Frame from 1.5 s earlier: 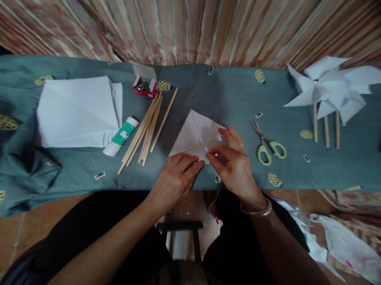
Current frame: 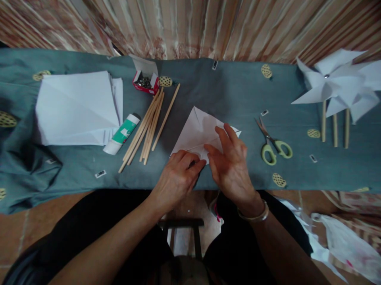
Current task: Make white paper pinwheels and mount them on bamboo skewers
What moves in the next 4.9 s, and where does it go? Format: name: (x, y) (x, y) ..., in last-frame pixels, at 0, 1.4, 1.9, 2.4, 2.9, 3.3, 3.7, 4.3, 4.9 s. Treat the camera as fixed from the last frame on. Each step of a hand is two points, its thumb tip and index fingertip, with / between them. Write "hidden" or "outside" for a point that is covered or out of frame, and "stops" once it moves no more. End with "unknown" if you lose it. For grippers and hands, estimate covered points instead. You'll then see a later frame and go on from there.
left hand: (200, 169)/(207, 163) (186, 150)/(198, 144) (208, 165)/(206, 165) (191, 164)/(191, 163) (199, 169)/(202, 163) (196, 166)/(202, 158) (198, 166)/(202, 158) (197, 168)/(202, 160) (198, 169)/(203, 162)
right hand: (211, 156)/(199, 148) (237, 144)/(231, 141) (243, 146)/(236, 141) (222, 170)/(215, 153) (218, 153)/(211, 152) (211, 146)/(209, 146) (210, 144)/(205, 145) (208, 142)/(204, 144) (207, 142)/(203, 143)

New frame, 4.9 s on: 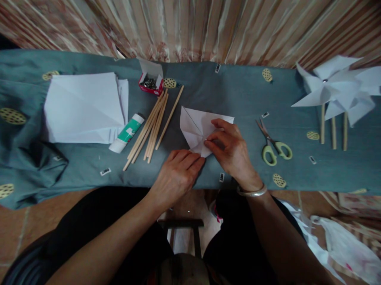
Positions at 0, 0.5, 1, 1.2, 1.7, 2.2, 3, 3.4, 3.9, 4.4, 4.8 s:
white paper square folded into a pinwheel: (202, 135) (202, 134) (203, 135) (203, 135) (202, 135) (203, 135) (206, 136) (207, 133) (204, 148) (201, 154) (201, 154)
left hand: (200, 168)/(205, 161) (200, 168)/(205, 161) (201, 169)/(205, 162) (200, 169)/(205, 163) (201, 169)/(205, 163) (201, 168)/(204, 162) (200, 164)/(205, 160) (187, 158)/(196, 154) (203, 172)/(205, 162) (202, 183)/(204, 178) (199, 181)/(199, 180)
right hand: (209, 142)/(206, 143) (208, 142)/(206, 141) (210, 142)/(204, 144) (210, 143)/(205, 144) (208, 143)/(202, 141) (213, 150)/(198, 140) (230, 127)/(226, 108) (234, 128)/(230, 111) (236, 143)/(230, 133) (238, 166)/(229, 156) (228, 178)/(217, 165)

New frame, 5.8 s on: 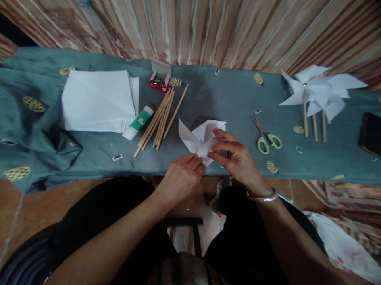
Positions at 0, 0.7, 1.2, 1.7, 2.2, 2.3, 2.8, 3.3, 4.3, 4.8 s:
white paper square folded into a pinwheel: (202, 142) (201, 142) (201, 142) (201, 142) (201, 142) (201, 142) (201, 143) (203, 143) (222, 149) (226, 148)
left hand: (201, 170)/(201, 170) (202, 170)/(201, 170) (202, 169)/(201, 170) (203, 169)/(201, 170) (203, 169)/(200, 172) (203, 169)/(200, 172) (201, 169)/(198, 172) (201, 169)/(199, 169) (199, 156)/(208, 147) (219, 172)/(218, 171)
right hand: (208, 153)/(209, 154) (208, 150)/(206, 152) (206, 150)/(205, 150) (208, 151)/(201, 149) (208, 157)/(194, 149) (207, 158)/(195, 148) (207, 159)/(195, 147) (222, 149)/(209, 142) (244, 139)/(243, 131) (246, 157)/(244, 162)

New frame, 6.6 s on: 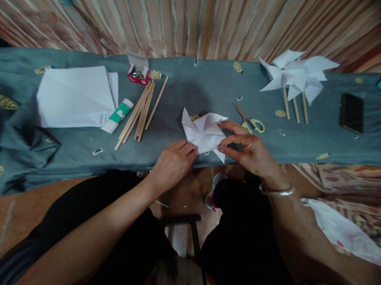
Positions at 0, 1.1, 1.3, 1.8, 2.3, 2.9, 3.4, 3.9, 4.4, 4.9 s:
white paper square folded into a pinwheel: (204, 135) (199, 133) stops
left hand: (194, 157)/(195, 156) (195, 160)/(195, 158) (195, 160)/(195, 159) (195, 160)/(194, 160) (195, 160)/(194, 158) (194, 159)/(198, 152) (201, 159)/(205, 153) (201, 159)/(204, 153) (181, 142)/(187, 134) (169, 125)/(176, 120)
right hand: (220, 148)/(218, 150) (204, 138)/(202, 139) (203, 139)/(199, 138) (204, 137)/(198, 133) (203, 138)/(198, 130) (204, 138)/(197, 128) (204, 138)/(200, 136) (203, 137)/(196, 138) (203, 147)/(193, 138) (200, 150)/(196, 139)

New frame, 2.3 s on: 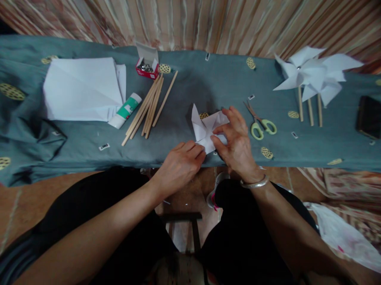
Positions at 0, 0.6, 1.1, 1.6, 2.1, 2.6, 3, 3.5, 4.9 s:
white paper square folded into a pinwheel: (208, 132) (208, 132) (208, 130) (208, 131) (208, 132) (206, 130) (204, 130) (208, 128) (193, 114)
left hand: (203, 160)/(202, 158) (202, 158)/(207, 151) (209, 159)/(213, 152) (209, 159)/(212, 152) (191, 140)/(197, 132) (180, 122)/(186, 117) (180, 119)/(178, 109) (191, 119)/(187, 114) (200, 119)/(197, 107)
right hand: (213, 137)/(207, 129) (213, 137)/(206, 127) (213, 137)/(209, 135) (212, 136)/(204, 136) (212, 146)/(201, 136) (208, 149)/(205, 138) (212, 145)/(203, 139) (216, 139)/(206, 137) (186, 149)/(193, 120)

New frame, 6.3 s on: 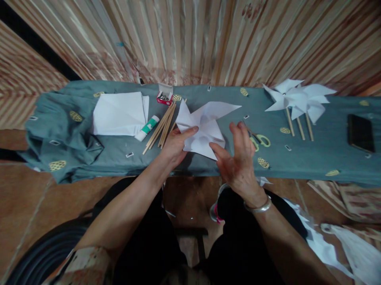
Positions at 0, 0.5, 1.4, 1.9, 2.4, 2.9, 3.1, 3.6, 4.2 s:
white paper square folded into a pinwheel: (201, 130) (209, 134) (209, 132) (208, 133) (205, 131) (214, 140) (215, 142) (214, 144) (213, 145)
left hand: (201, 128)/(197, 126) (211, 135)/(205, 133) (212, 135)/(208, 132) (214, 137)/(208, 133) (207, 133)/(201, 130) (216, 144)/(210, 139) (218, 146)/(211, 141) stops
right hand: (219, 155)/(208, 145) (214, 150)/(209, 140) (214, 140)/(210, 139) (214, 140)/(209, 139) (214, 148)/(213, 145) (218, 146)/(216, 145) (216, 146)/(218, 146) (214, 146)/(215, 148) (213, 148)/(213, 151)

